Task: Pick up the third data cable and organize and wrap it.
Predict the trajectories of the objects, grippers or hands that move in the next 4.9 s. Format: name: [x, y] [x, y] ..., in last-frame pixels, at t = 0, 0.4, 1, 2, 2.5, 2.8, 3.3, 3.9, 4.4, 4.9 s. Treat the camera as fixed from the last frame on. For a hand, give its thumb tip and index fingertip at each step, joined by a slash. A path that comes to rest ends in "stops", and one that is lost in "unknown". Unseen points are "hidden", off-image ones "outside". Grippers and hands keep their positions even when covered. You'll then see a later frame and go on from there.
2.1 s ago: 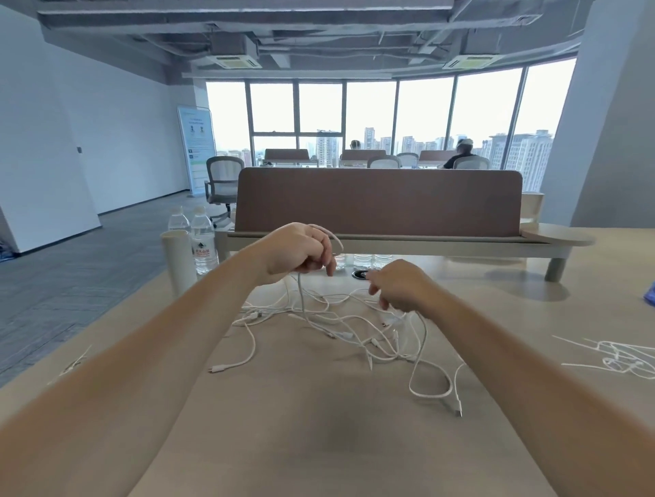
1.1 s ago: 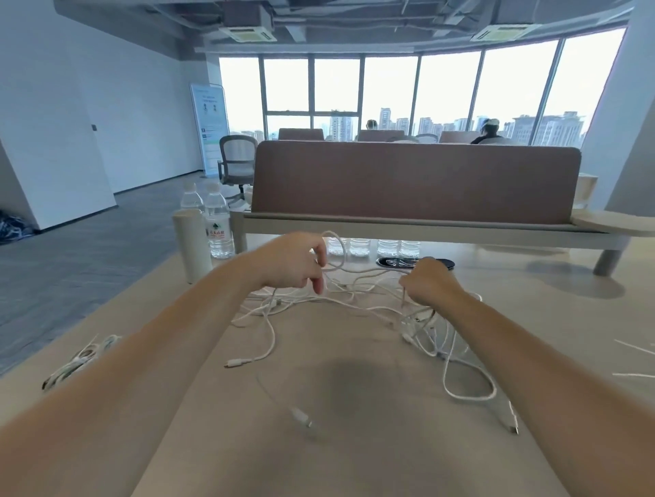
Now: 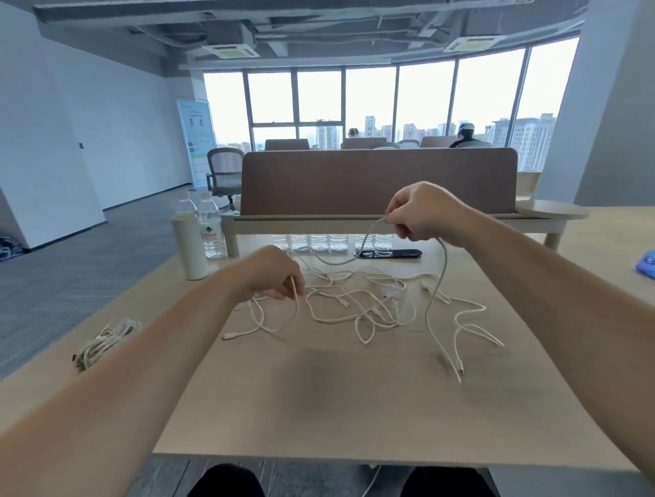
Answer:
white data cable: [350, 258] [331, 249] [321, 251] [319, 256] [295, 251] [320, 259] [312, 243] [309, 278] [287, 265] [289, 280]
left hand: [283, 295]/[298, 294] [264, 263]/[267, 268] [313, 268]/[321, 244] [325, 256]/[324, 260] [274, 250]/[279, 264] [322, 258]/[325, 246] [303, 247]/[308, 260] [318, 252]/[335, 261] [292, 230]/[308, 223] [271, 222]/[283, 212]
right hand: [395, 224]/[390, 230] [375, 212]/[372, 217] [329, 252]/[334, 256] [322, 256]/[324, 268] [367, 275]/[361, 281] [345, 264]/[341, 270] [353, 255]/[361, 264] [322, 244]/[329, 249] [310, 284]/[297, 280] [285, 290]/[286, 300]

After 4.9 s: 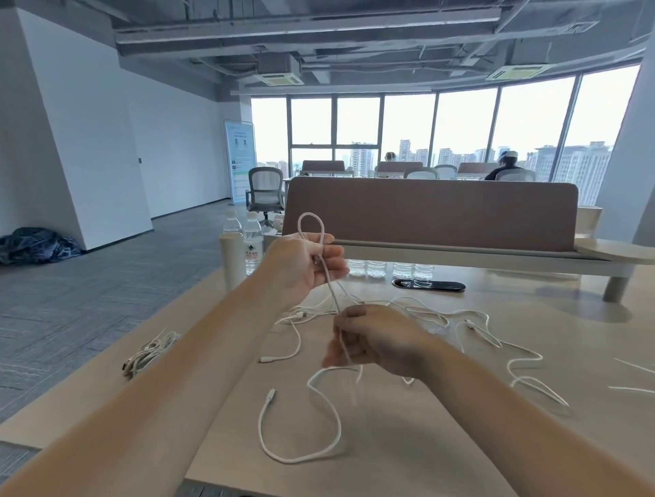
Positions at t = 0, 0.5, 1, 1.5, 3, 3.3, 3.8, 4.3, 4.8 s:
white data cable: [338, 313] [344, 302] [344, 313] [343, 315] [330, 303] [333, 306] [332, 311] [312, 296] [325, 308]
left hand: [323, 252]/[336, 242] [317, 298]/[332, 291] [338, 317]/[352, 317] [340, 289]/[366, 318] [321, 277]/[340, 298] [324, 281]/[344, 303] [343, 279]/[347, 301] [306, 273]/[321, 292] [323, 276]/[338, 305]
right hand: [333, 322]/[333, 332] [359, 290]/[363, 301] [353, 289]/[353, 292] [358, 294]/[356, 297] [367, 268]/[374, 281] [341, 277]/[337, 290] [341, 298]/[339, 317] [345, 314]/[348, 319] [346, 315]/[350, 320]

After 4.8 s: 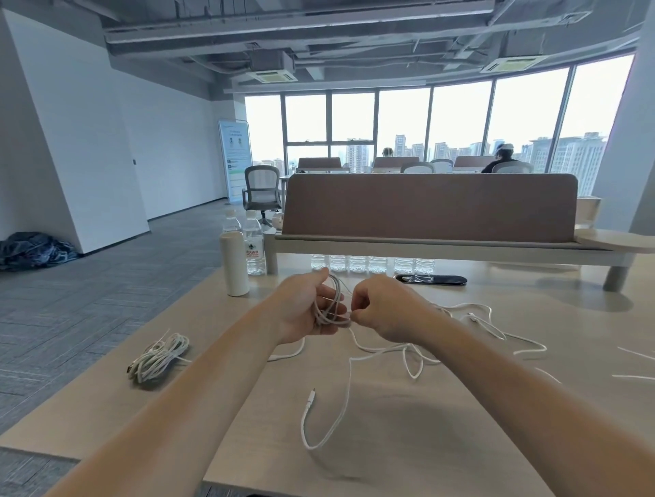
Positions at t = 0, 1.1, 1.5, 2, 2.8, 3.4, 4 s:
white data cable: [331, 305] [333, 304] [344, 307] [322, 289] [342, 296] [344, 297] [339, 298]
left hand: [327, 272]/[343, 301] [334, 279]/[350, 302] [345, 283]/[360, 308] [322, 267]/[341, 287] [342, 271]/[357, 290] [343, 273]/[358, 292] [336, 277]/[348, 293]
right hand: [352, 311]/[356, 316] [378, 301]/[383, 313] [370, 286]/[373, 300] [384, 296]/[383, 305] [382, 265]/[374, 275] [377, 270]/[379, 278] [356, 287]/[349, 287]

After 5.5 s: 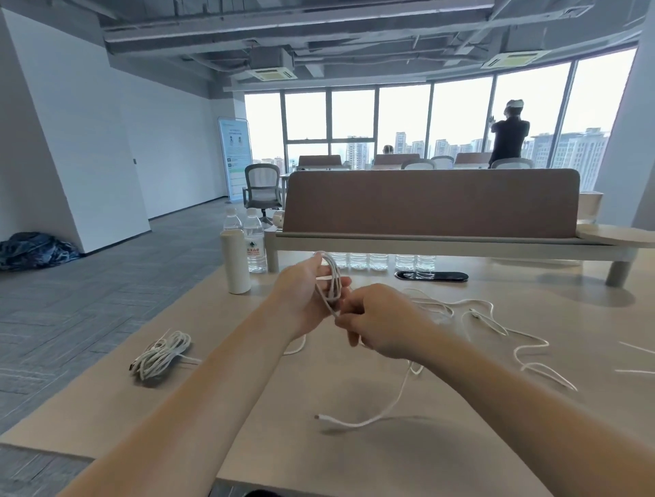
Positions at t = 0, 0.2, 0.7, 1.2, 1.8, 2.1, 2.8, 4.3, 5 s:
white data cable: [330, 285] [314, 273] [329, 286] [335, 297] [328, 289] [316, 280] [337, 290] [331, 285] [316, 278]
left hand: [322, 257]/[337, 276] [304, 249]/[328, 267] [325, 249]/[341, 279] [334, 256]/[344, 292] [329, 254]/[342, 287] [314, 246]/[330, 276] [332, 253]/[347, 283] [327, 256]/[339, 281] [316, 262]/[328, 275]
right hand: [337, 316]/[348, 336] [345, 323]/[349, 342] [354, 317]/[364, 324] [355, 315]/[369, 322] [361, 313]/[369, 310] [382, 271]/[384, 286] [375, 257]/[359, 265] [350, 299]/[342, 298] [347, 307]/[351, 324]

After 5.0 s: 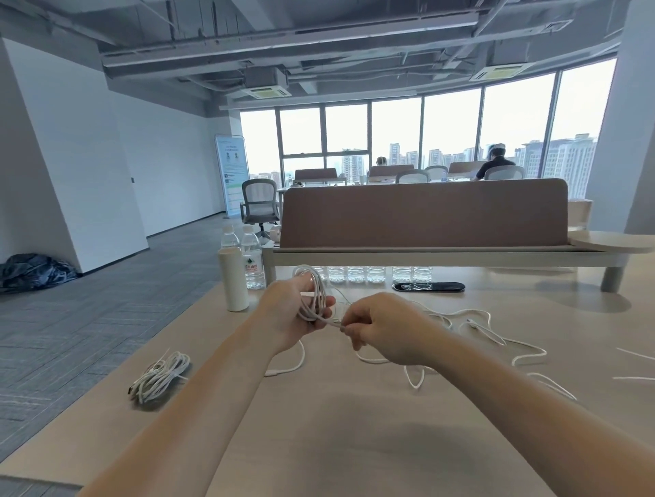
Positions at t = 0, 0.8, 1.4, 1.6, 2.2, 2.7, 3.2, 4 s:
white data cable: [312, 295] [337, 319] [339, 317] [341, 320] [342, 323] [342, 321] [359, 317] [578, 348]
left hand: [312, 279]/[324, 291] [340, 281]/[351, 316] [341, 282]/[359, 316] [344, 281]/[361, 318] [341, 283]/[351, 322] [344, 284]/[345, 316] [357, 281]/[373, 325] [577, 312]/[593, 356]
right hand: [344, 323]/[348, 340] [351, 306]/[353, 308] [353, 296]/[361, 296] [353, 299]/[359, 284] [354, 300]/[352, 310] [361, 298]/[355, 309] [376, 294]/[371, 303] [603, 326]/[598, 345]

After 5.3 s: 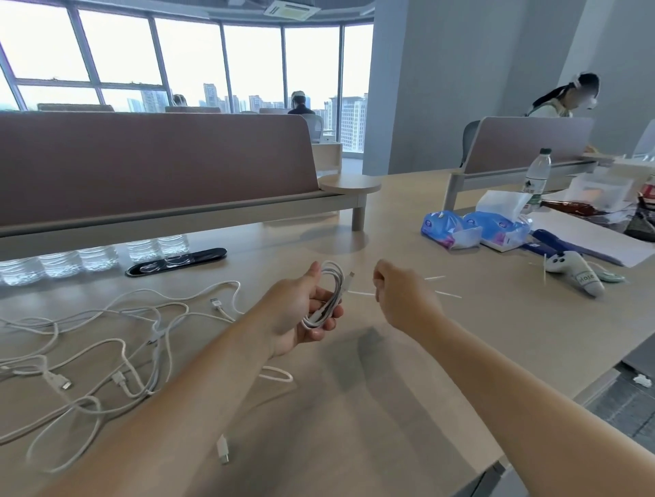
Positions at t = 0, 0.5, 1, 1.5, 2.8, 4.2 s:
white data cable: [325, 297] [317, 288] [273, 286] [40, 294] outside outside
white twist tie: hidden [377, 284] [323, 247] [72, 276] outside outside
left hand: [320, 263]/[337, 305] [311, 253]/[332, 296] [261, 250]/[286, 292] [5, 256]/[65, 297] outside/[12, 275] outside
right hand: [389, 281]/[380, 285] [383, 263]/[374, 265] [329, 256]/[322, 265] [95, 282]/[75, 296] outside [10, 296]/[11, 306]

